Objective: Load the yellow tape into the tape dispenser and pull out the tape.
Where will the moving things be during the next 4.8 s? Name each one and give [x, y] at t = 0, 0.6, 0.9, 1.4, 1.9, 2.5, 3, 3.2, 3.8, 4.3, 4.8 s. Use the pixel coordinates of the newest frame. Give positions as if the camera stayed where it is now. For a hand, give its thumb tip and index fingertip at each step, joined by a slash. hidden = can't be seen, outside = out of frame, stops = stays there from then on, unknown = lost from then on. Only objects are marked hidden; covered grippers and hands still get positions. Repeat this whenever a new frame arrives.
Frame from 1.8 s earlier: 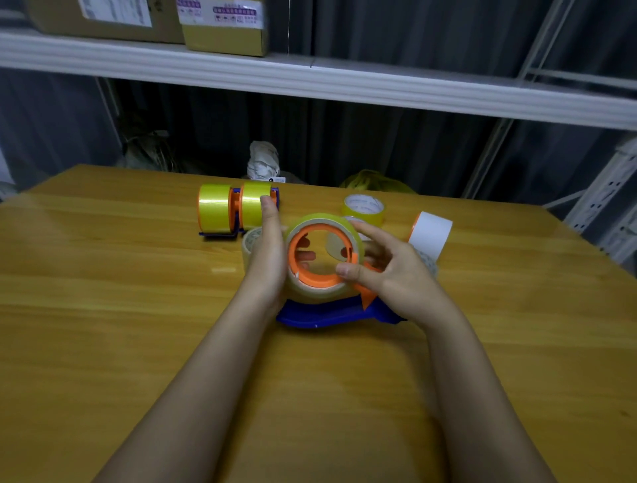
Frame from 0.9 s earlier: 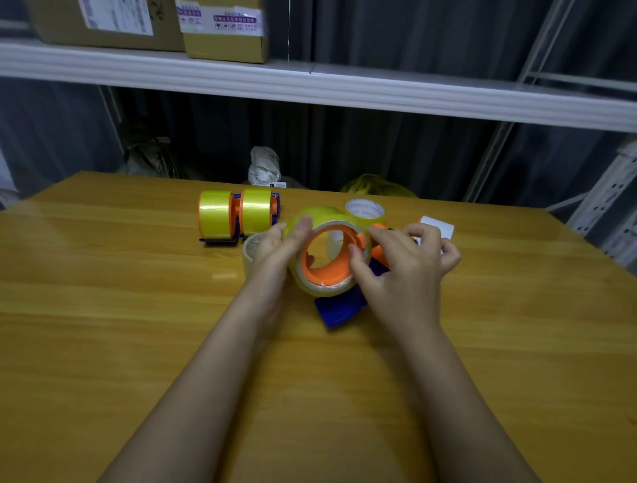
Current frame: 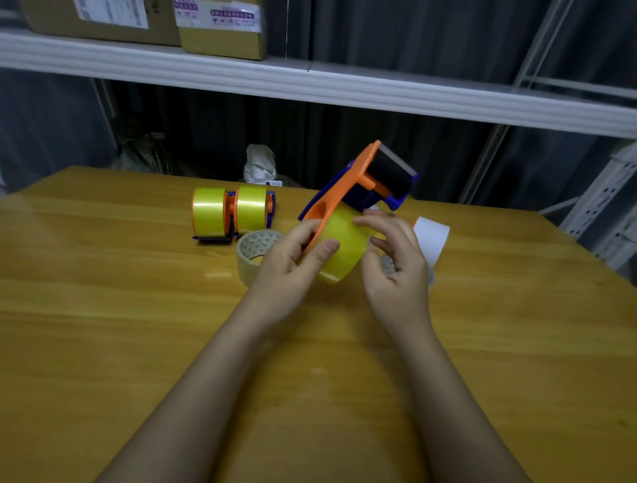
yellow tape roll: [340, 244] [341, 249] [335, 244] [339, 253] [334, 259] [335, 262] [337, 258] [342, 259] [334, 261] [328, 256] [335, 255]
orange and blue tape dispenser: [353, 195] [355, 201] [338, 194] [338, 202] [330, 213] [328, 210] [329, 207] [338, 214] [326, 209] [313, 201] [320, 200]
left hand: [339, 237]/[345, 233] [352, 251]/[356, 240] [331, 230]/[339, 228] [335, 249]/[348, 228] [336, 236]/[333, 242] [315, 219]/[338, 249] [313, 219]/[334, 248] [335, 231]/[350, 239] [314, 222]/[328, 253] [300, 214]/[328, 230] [309, 216]/[333, 231]
right hand: [370, 247]/[353, 219] [364, 235]/[358, 224] [361, 228]/[367, 227] [354, 238]/[335, 244] [332, 238]/[330, 236] [335, 246]/[330, 246] [335, 248]/[332, 242] [347, 233]/[338, 234] [333, 254]/[329, 242] [335, 270]/[327, 234] [349, 260]/[333, 233]

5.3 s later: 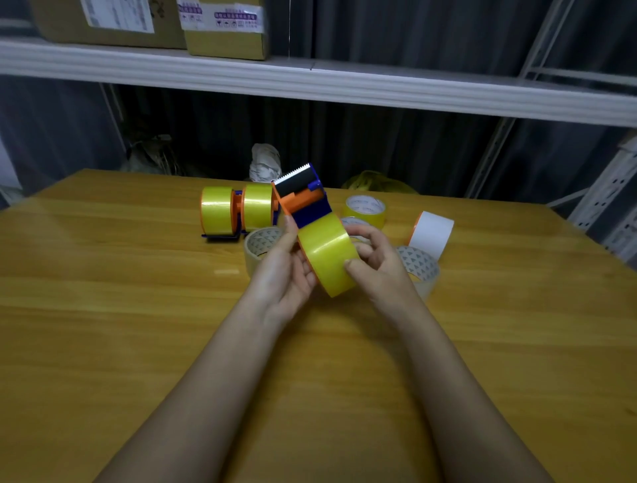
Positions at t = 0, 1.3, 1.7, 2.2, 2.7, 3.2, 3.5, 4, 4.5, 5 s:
yellow tape roll: [328, 254] [334, 238] [343, 238] [337, 239] [336, 237] [322, 238] [322, 240] [319, 232] [332, 222] [339, 228]
orange and blue tape dispenser: [307, 204] [331, 198] [324, 201] [324, 200] [311, 211] [330, 285] [328, 293] [327, 288] [335, 279] [331, 288]
left hand: [291, 216]/[318, 224] [328, 236]/[343, 220] [343, 259]/[353, 212] [329, 239]/[344, 209] [333, 240]/[346, 214] [315, 214]/[337, 216] [302, 205]/[334, 218] [316, 202]/[333, 205] [325, 215]/[342, 204] [325, 214]/[352, 212]
right hand: [341, 264]/[339, 231] [338, 263]/[346, 223] [352, 249]/[355, 224] [344, 258]/[349, 222] [338, 254]/[346, 216] [329, 254]/[336, 215] [328, 247]/[335, 217] [330, 253]/[341, 204] [351, 232]/[350, 208] [356, 226]/[354, 219]

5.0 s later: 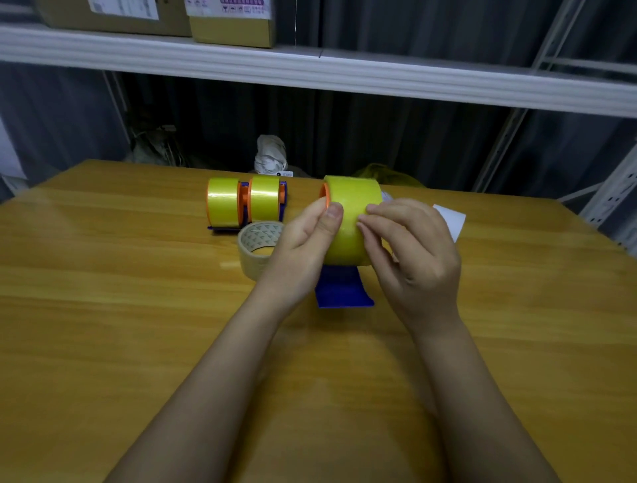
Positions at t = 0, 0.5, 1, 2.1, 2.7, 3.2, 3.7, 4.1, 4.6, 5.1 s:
yellow tape roll: [351, 220] [349, 237] [350, 238] [339, 231] [342, 232] [343, 231] [353, 236] [339, 242] [333, 243] [322, 264]
orange and blue tape dispenser: [342, 282] [325, 293] [327, 292] [327, 286] [332, 288] [332, 287] [332, 293] [316, 294] [307, 301] [290, 317]
left hand: [337, 205]/[365, 204] [327, 198]/[359, 219] [334, 207]/[360, 231] [313, 194]/[345, 208] [322, 198]/[349, 221] [322, 197]/[344, 226] [335, 205]/[359, 228] [331, 192]/[358, 230] [372, 256]/[356, 220] [325, 230]/[349, 238]
right hand: [369, 218]/[366, 211] [356, 238]/[358, 227] [355, 241]/[363, 238] [354, 233]/[354, 226] [356, 228]/[356, 223] [348, 236]/[354, 221] [377, 219]/[371, 225] [362, 218]/[362, 226] [345, 197]/[343, 210] [326, 224]/[329, 234]

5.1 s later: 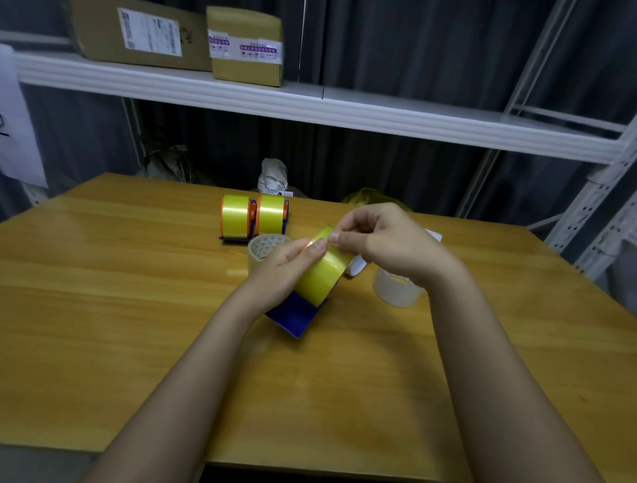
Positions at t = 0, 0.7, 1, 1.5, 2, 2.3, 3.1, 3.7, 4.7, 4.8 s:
yellow tape roll: [323, 266] [338, 281] [336, 293] [336, 299] [325, 298] [319, 289] [298, 298] stops
orange and blue tape dispenser: [298, 307] [303, 318] [299, 329] [296, 331] [296, 299] [303, 317] [310, 325] [327, 312] [316, 320] [315, 319]
left hand: [327, 239]/[345, 246] [341, 258]/[360, 257] [330, 247]/[343, 286] [341, 250]/[316, 298] [321, 242]/[311, 294] [290, 232]/[308, 278] [302, 234]/[314, 241] [320, 294]/[307, 261] [329, 297]/[304, 265] [330, 297]/[304, 266]
right hand: [328, 235]/[330, 243] [330, 264]/[352, 275] [330, 289]/[353, 294] [326, 299]/[353, 306] [320, 285]/[351, 300] [346, 239]/[371, 262] [319, 213]/[329, 237] [324, 243]/[340, 256] [340, 242]/[342, 259] [340, 243]/[344, 258]

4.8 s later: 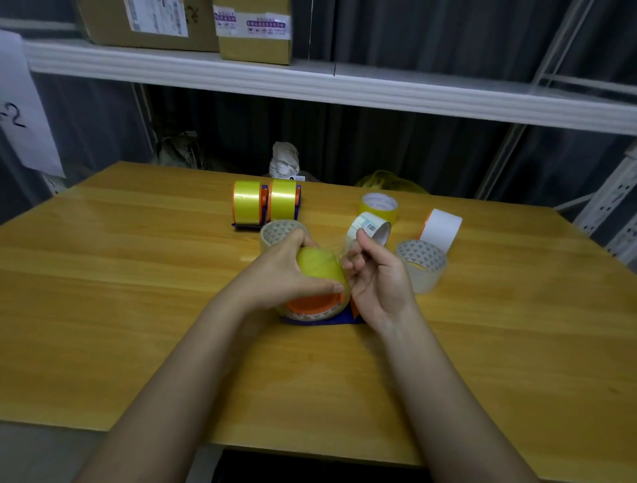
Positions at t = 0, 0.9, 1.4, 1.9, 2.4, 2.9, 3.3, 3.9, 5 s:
yellow tape roll: [315, 284] [324, 289] [335, 287] [343, 276] [361, 282] [349, 305] [328, 299] [309, 296] [317, 297]
orange and blue tape dispenser: [329, 307] [342, 309] [344, 315] [330, 328] [345, 332] [338, 340] [338, 328] [339, 324] [346, 326]
left hand: [345, 285]/[317, 252] [314, 265]/[322, 279] [328, 257]/[342, 259] [331, 235]/[348, 249] [342, 260]/[363, 261] [336, 280]/[355, 281] [302, 256]/[320, 259] [325, 240]/[316, 262] [347, 255]/[334, 263]
right hand: [354, 229]/[359, 244] [370, 216]/[366, 241] [395, 229]/[340, 244] [307, 310]/[364, 221] [329, 314]/[381, 226] [343, 282]/[364, 267] [370, 265]/[379, 253] [355, 289]/[351, 271] [351, 287]/[347, 292]

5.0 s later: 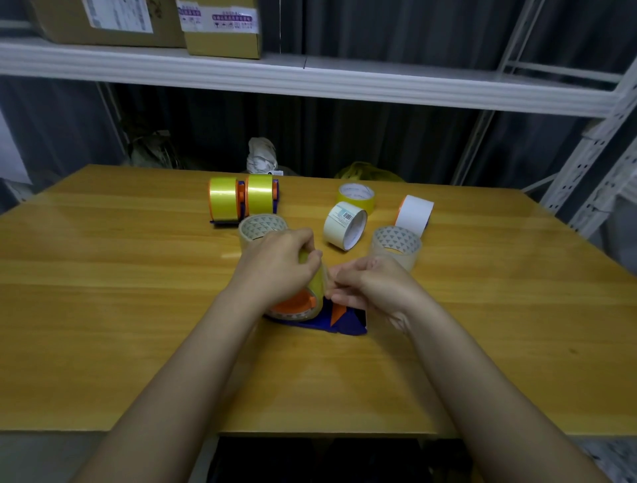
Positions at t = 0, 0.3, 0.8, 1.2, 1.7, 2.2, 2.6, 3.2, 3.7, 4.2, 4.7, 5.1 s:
yellow tape roll: [297, 285] [297, 285] [295, 285] [294, 285] [293, 286] [294, 286] [293, 285] [293, 285] [287, 283] [280, 283] [278, 283] [300, 259]
orange and blue tape dispenser: [325, 311] [326, 311] [325, 310] [325, 309] [324, 308] [327, 308] [327, 308] [327, 308] [322, 301] [320, 294] [324, 280] [330, 251]
left hand: [323, 243]/[311, 252] [324, 246]/[312, 254] [322, 245]/[312, 252] [323, 245]/[312, 252] [322, 245]/[311, 253] [323, 246]/[313, 254] [325, 246]/[314, 252] [330, 254]/[308, 255] [312, 247]/[296, 252] [300, 242]/[289, 251] [338, 303]/[317, 249] [321, 278]/[309, 225]
right hand: [329, 274]/[325, 279] [325, 279]/[325, 278] [346, 273]/[346, 271] [349, 281]/[351, 273] [357, 281]/[358, 275] [361, 272]/[363, 278] [368, 277]/[370, 284] [360, 283]/[370, 291] [354, 278]/[346, 281] [366, 273]/[359, 272] [354, 251]/[349, 252] [364, 240]/[380, 251]

